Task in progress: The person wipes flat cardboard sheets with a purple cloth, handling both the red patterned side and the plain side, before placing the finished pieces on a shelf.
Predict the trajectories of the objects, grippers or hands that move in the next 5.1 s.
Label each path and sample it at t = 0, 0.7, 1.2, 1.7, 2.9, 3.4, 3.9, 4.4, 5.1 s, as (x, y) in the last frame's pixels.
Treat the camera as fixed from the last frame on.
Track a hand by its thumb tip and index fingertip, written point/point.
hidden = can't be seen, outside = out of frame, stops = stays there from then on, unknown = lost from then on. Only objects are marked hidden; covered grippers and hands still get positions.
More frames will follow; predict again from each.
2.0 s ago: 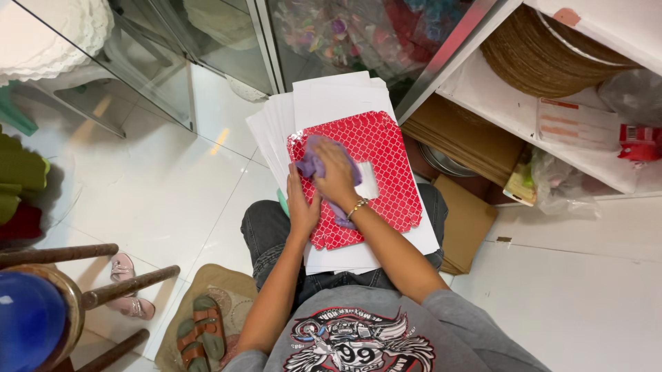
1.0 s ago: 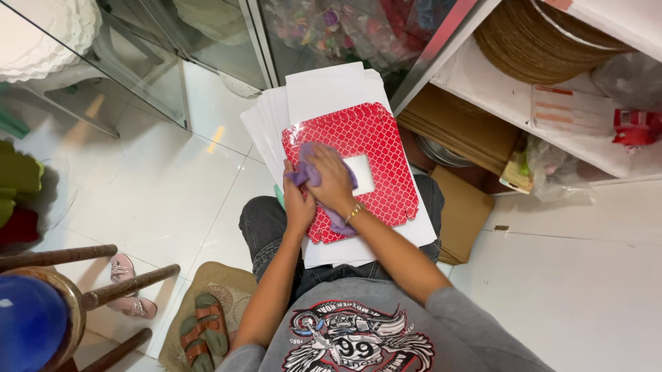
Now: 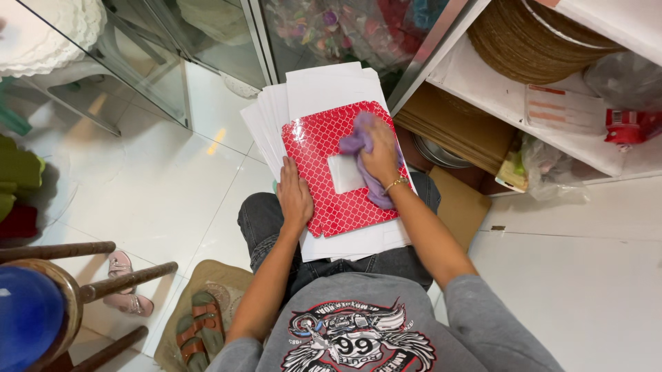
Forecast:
purple cloth: (365, 153) (328, 218) (373, 182) (359, 175) (320, 168) (394, 210) (430, 217) (447, 218) (506, 203)
red patterned cardboard sheet with window: (349, 172) (350, 171) (350, 170) (345, 169) (355, 169) (351, 172) (348, 171) (350, 131) (338, 152)
left hand: (301, 183)/(292, 159) (315, 165)/(298, 159) (316, 174)/(303, 155) (314, 174)/(305, 156) (310, 177)/(307, 158) (311, 176)/(285, 155) (303, 173)/(273, 152) (303, 140)/(297, 129) (305, 191)/(286, 163)
right hand: (361, 147)/(359, 124) (321, 227)/(314, 217) (367, 178)/(365, 165) (345, 180)/(357, 151) (313, 177)/(307, 151) (403, 215)/(402, 194) (441, 213)/(444, 203) (461, 209)/(464, 205) (527, 182)/(522, 179)

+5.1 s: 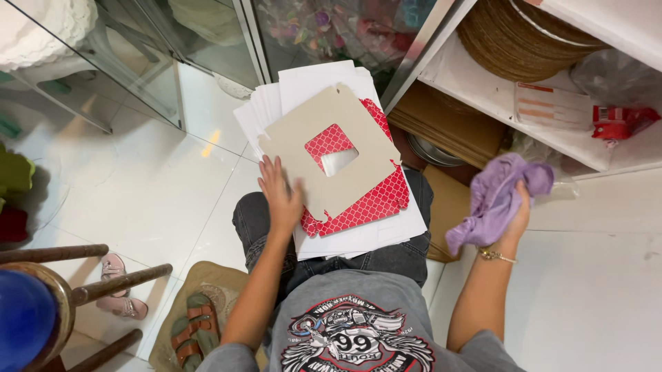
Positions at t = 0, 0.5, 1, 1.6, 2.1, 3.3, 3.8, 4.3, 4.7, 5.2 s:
purple cloth: (496, 198) (361, 171) (356, 165) (323, 154) (362, 164) (313, 197) (357, 192) (346, 223) (421, 215) (405, 203)
red patterned cardboard sheet with window: (331, 150) (342, 170) (341, 171) (344, 170) (341, 171) (344, 169) (344, 171) (346, 171) (332, 171) (331, 151)
left hand: (298, 189)/(280, 161) (337, 218)/(310, 174) (335, 218)/(308, 174) (338, 219)/(307, 174) (337, 217)/(307, 174) (322, 210)/(292, 172) (324, 213)/(301, 173) (325, 201)/(305, 174) (299, 195)/(268, 170) (271, 194)/(264, 198)
right hand: (517, 177)/(512, 175) (362, 179)/(359, 152) (352, 171)/(359, 139) (320, 132)/(327, 107) (363, 139)/(364, 116) (295, 197)/(289, 166) (353, 190)/(359, 163) (335, 240)/(331, 221) (425, 213)/(430, 202) (385, 207)/(394, 187)

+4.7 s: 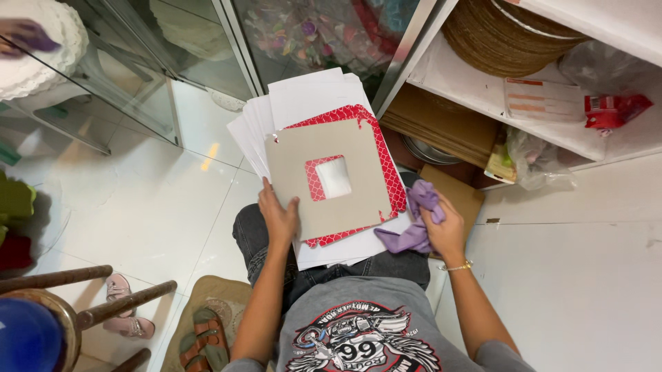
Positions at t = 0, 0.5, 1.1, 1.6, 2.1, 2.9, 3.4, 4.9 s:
purple cloth: (419, 217) (401, 206) (374, 190) (354, 197) (352, 197) (353, 195) (355, 198) (331, 145)
red patterned cardboard sheet with window: (328, 179) (322, 161) (396, 190) outside outside outside hidden hidden
red patterned cardboard sheet with window: (357, 170) (357, 170) (357, 170) (357, 170) (357, 170) (357, 170) (357, 170) (338, 175)
left hand: (296, 204)/(264, 182) (265, 208)/(258, 212) (337, 207)/(328, 192) (359, 214)/(345, 184) (356, 215)/(341, 186) (356, 213)/(343, 185) (343, 214)/(334, 202) (311, 203)/(278, 184)
right hand: (423, 214)/(427, 203) (381, 212)/(389, 191) (406, 249)/(406, 230) (649, 62)/(654, 50) outside outside (368, 222)/(368, 188) (308, 159)/(311, 149)

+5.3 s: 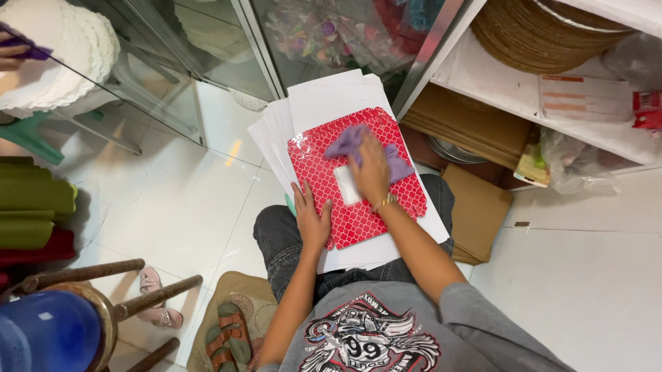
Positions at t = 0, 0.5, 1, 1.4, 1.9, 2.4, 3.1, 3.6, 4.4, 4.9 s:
purple cloth: (362, 153) (392, 169) (341, 155) (349, 175) (328, 163) (358, 178) (362, 206) (394, 205) (405, 168) (407, 229)
left hand: (331, 205)/(304, 184) (334, 206)/(307, 183) (334, 206)/(305, 184) (335, 207)/(304, 184) (319, 205)/(304, 184) (338, 166)/(317, 147) (344, 160)/(354, 151) (343, 171)/(352, 154) (341, 171)/(349, 154) (355, 173)/(338, 144)
right hand: (348, 157)/(355, 139) (384, 180)/(388, 168) (316, 163)/(312, 153) (334, 198)/(333, 193) (308, 175)/(312, 158) (304, 192)/(312, 165) (314, 238)/(320, 230) (378, 214)/(370, 207) (392, 173)/(392, 155) (396, 242)/(388, 228)

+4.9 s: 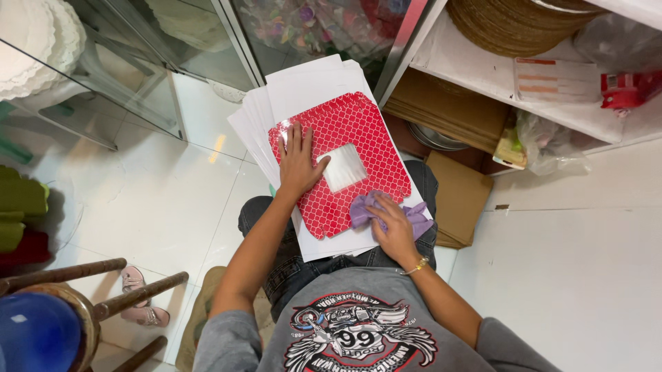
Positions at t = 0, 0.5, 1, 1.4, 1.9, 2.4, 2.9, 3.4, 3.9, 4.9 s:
purple cloth: (385, 213) (391, 215) (412, 207) (461, 199) (398, 164) (327, 165) (302, 143) (371, 122) (334, 184) (323, 175)
red patterned cardboard sheet with window: (342, 167) (336, 162) (336, 147) (354, 141) (330, 150) (338, 153) stops
left hand: (332, 158)/(314, 130) (331, 156)/(311, 107) (322, 118)/(314, 94) (343, 190)/(352, 187) (325, 202)/(295, 176) (331, 208)/(301, 178) stops
right hand: (374, 226)/(367, 212) (395, 225)/(385, 211) (419, 215)/(413, 202) (469, 196)/(467, 187) (405, 159)/(412, 136) (312, 187)/(304, 167) (283, 154)/(278, 134) (364, 128)/(366, 109) (323, 201)/(313, 183) (306, 200)/(297, 183)

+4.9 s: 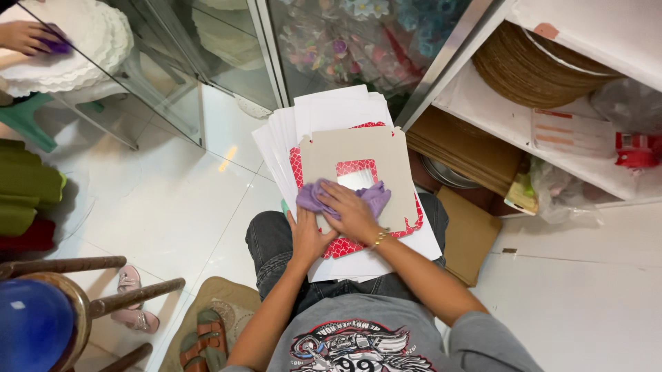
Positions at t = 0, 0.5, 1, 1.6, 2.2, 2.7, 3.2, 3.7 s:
purple cloth: (341, 198) (337, 162) (381, 163) (342, 198) (350, 211) (374, 237) (426, 222) (396, 213)
red patterned cardboard sheet with window: (357, 178) (359, 181) (359, 180) (360, 179) (361, 181) (363, 184) (356, 186) (279, 164)
left hand: (347, 232)/(315, 196) (348, 230)/(312, 195) (347, 230)/(311, 196) (344, 231)/(298, 196) (330, 243)/(313, 196) (341, 246)/(316, 202) (321, 224)/(298, 199) (253, 226)/(249, 223)
right hand: (322, 220)/(315, 203) (316, 173)/(320, 151) (373, 175)/(380, 155) (317, 218)/(314, 191) (319, 230)/(316, 220) (352, 254)/(348, 249) (431, 226)/(430, 224) (402, 218)/(403, 208)

